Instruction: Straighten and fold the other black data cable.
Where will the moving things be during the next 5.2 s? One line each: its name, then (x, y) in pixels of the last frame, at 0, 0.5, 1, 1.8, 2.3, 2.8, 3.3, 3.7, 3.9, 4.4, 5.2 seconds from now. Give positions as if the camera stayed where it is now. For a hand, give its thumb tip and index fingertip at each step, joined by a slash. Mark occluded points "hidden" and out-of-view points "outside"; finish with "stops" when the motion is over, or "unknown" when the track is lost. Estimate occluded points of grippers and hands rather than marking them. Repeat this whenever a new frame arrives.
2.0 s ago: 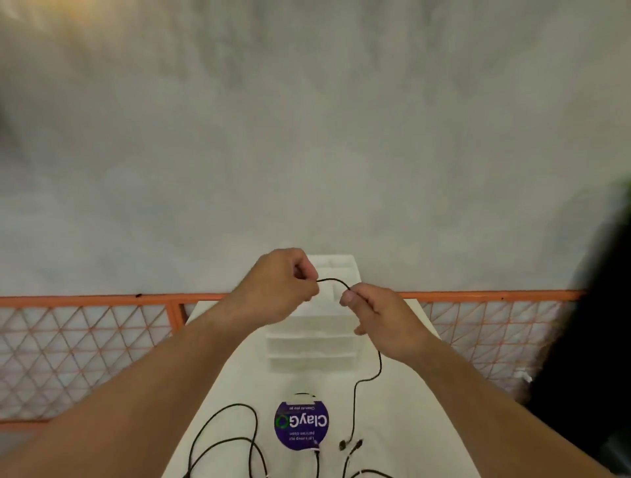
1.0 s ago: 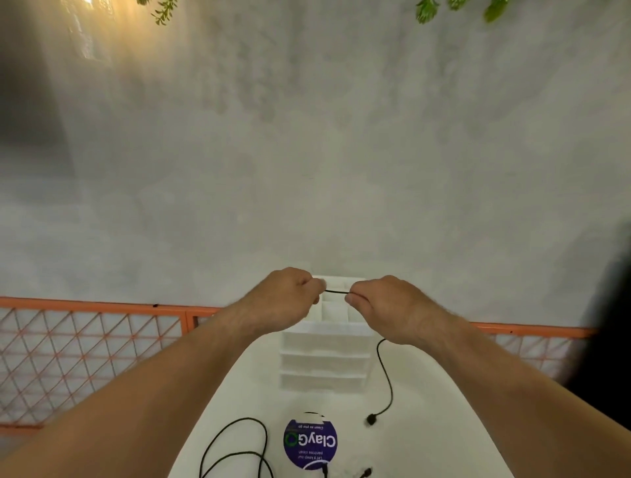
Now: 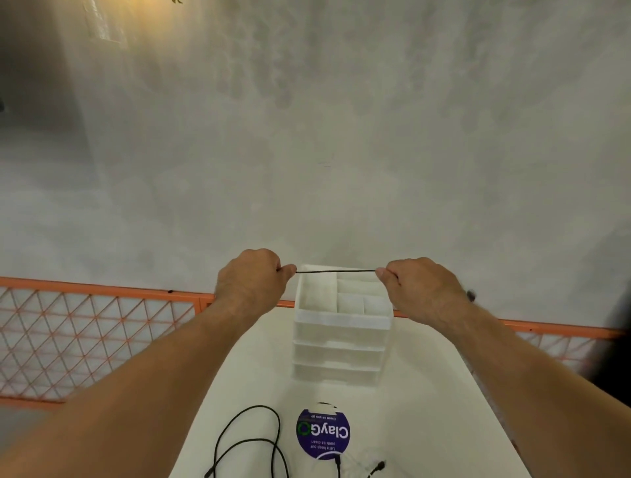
thin black data cable: (333, 271) (341, 275) (329, 267) (347, 307) (351, 280) (364, 282) (351, 277) (325, 268) (327, 266) (327, 267) (334, 255)
left hand: (291, 259)/(269, 283) (338, 247)/(320, 290) (288, 258)/(268, 295) (345, 255)/(354, 266) (349, 263)/(334, 292) (362, 269)/(354, 293) (340, 267)/(326, 288) (297, 256)/(279, 279) (314, 256)/(299, 281) (318, 259)/(314, 277) (308, 243)/(300, 260)
right hand: (382, 264)/(398, 293) (349, 265)/(358, 291) (379, 261)/(389, 285) (375, 254)/(359, 251) (374, 279)/(370, 298) (368, 281)/(370, 297) (375, 272)/(388, 298) (399, 273)/(408, 295) (390, 279)/(381, 283) (337, 265)/(344, 290) (383, 283)/(381, 272)

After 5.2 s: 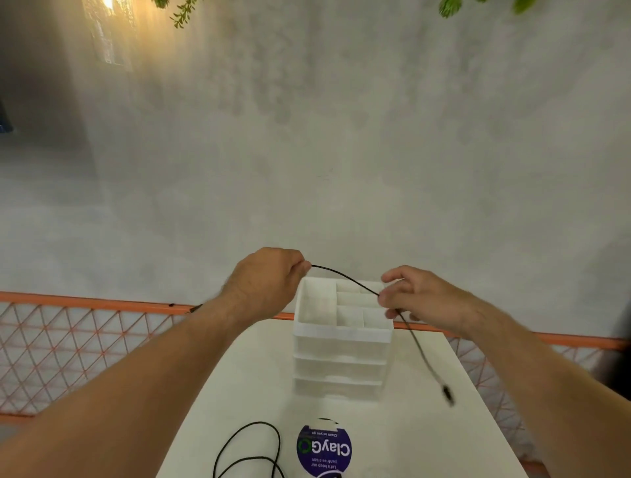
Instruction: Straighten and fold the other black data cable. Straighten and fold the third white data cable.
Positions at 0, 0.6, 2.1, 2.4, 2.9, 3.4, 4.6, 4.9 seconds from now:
thin black data cable: (330, 269) (337, 281) outside outside outside outside outside outside
white data cable: hidden hidden hidden hidden (383, 476) (383, 476) outside outside
left hand: (305, 258)/(297, 274) (307, 268)/(302, 285) outside outside outside outside (298, 477)/(307, 477) outside
right hand: (379, 297)/(377, 285) (368, 278)/(388, 302) outside outside outside outside outside outside/(362, 476)

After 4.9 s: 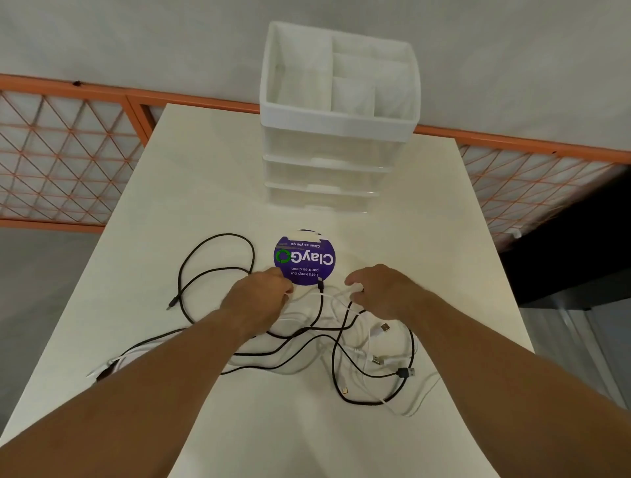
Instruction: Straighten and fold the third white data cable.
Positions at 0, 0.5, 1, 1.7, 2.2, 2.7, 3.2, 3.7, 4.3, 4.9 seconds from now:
white data cable: (352, 289) (362, 268) (372, 219) (405, 192) (399, 171) (360, 173) (362, 108) (355, 147) (342, 135) (333, 123)
left hand: (285, 288)/(290, 285) (326, 299)/(326, 302) (324, 304)/(322, 306) (329, 313)/(325, 309) (331, 303)/(332, 282) (339, 199)/(338, 196) (317, 84)/(319, 152) (323, 113)/(284, 171) (292, 102)/(303, 156) (257, 124)/(285, 119)
right hand: (353, 290)/(347, 281) (370, 265)/(369, 270) (376, 211)/(376, 215) (432, 191)/(421, 187) (413, 184)/(412, 184) (368, 167)/(367, 174) (389, 98)/(408, 130) (372, 187)/(368, 167) (367, 123)/(372, 167) (365, 106)/(393, 150)

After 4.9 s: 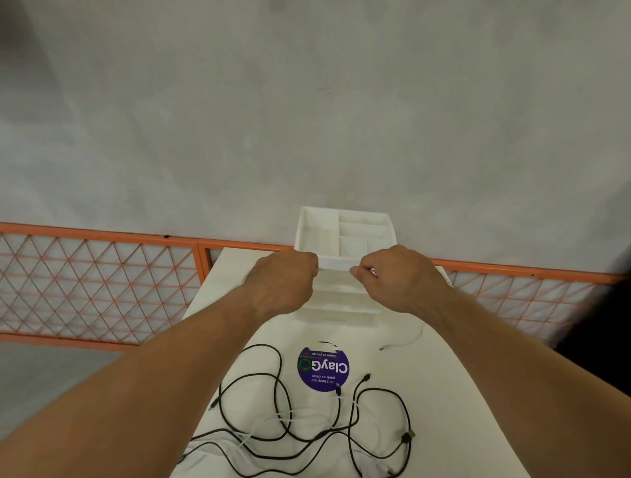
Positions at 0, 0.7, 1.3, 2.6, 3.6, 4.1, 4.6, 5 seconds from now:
white data cable: (337, 270) (338, 257) (335, 257) (327, 246) (324, 240) (332, 260) (349, 237) (344, 221)
left hand: (297, 271)/(311, 267) (286, 254)/(297, 248) (329, 247)/(322, 257) (318, 228)/(337, 258) (268, 210)/(245, 236) (323, 232)/(343, 254) (341, 229)/(325, 243) (313, 219)/(308, 216)
right hand: (353, 262)/(372, 283) (367, 262)/(367, 258) (341, 249)/(360, 274) (332, 215)/(348, 240) (382, 229)/(387, 233) (345, 228)/(353, 245) (361, 228)/(367, 234) (370, 216)/(382, 221)

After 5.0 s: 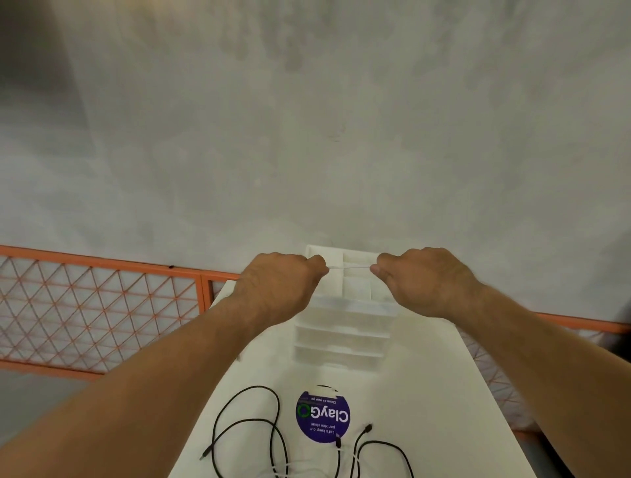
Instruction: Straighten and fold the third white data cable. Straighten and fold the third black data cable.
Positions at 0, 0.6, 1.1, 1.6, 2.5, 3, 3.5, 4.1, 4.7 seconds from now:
white data cable: (349, 267) (354, 271) (343, 327) (299, 418) outside outside outside outside outside
left hand: (319, 265)/(315, 261) (266, 262)/(253, 268) (252, 317)/(240, 320) (200, 433)/(195, 437) outside outside outside outside/(334, 455) outside
right hand: (375, 264)/(387, 269) (441, 274)/(452, 281) (438, 333)/(451, 339) (385, 422)/(394, 436) outside outside outside outside outside

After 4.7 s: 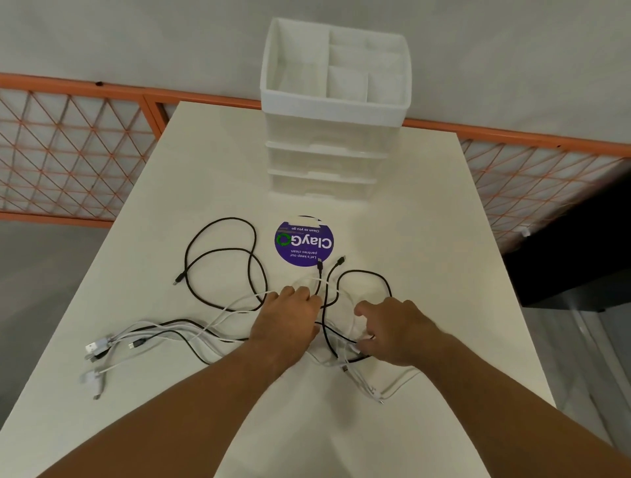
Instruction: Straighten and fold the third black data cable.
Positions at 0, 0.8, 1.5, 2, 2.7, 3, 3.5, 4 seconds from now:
left hand: (321, 317)/(317, 297) (321, 317)/(319, 324) (314, 319)/(319, 322) (317, 318)/(321, 319) (311, 307)/(306, 308) (317, 312)/(309, 312) (284, 288)/(287, 291) (287, 261)/(286, 263)
right hand: (357, 343)/(357, 312) (368, 327)/(370, 321) (357, 321)/(352, 321) (348, 284)/(343, 274) (334, 297)/(327, 280) (344, 286)/(339, 272) (324, 264)/(323, 260) (321, 275)/(314, 266)

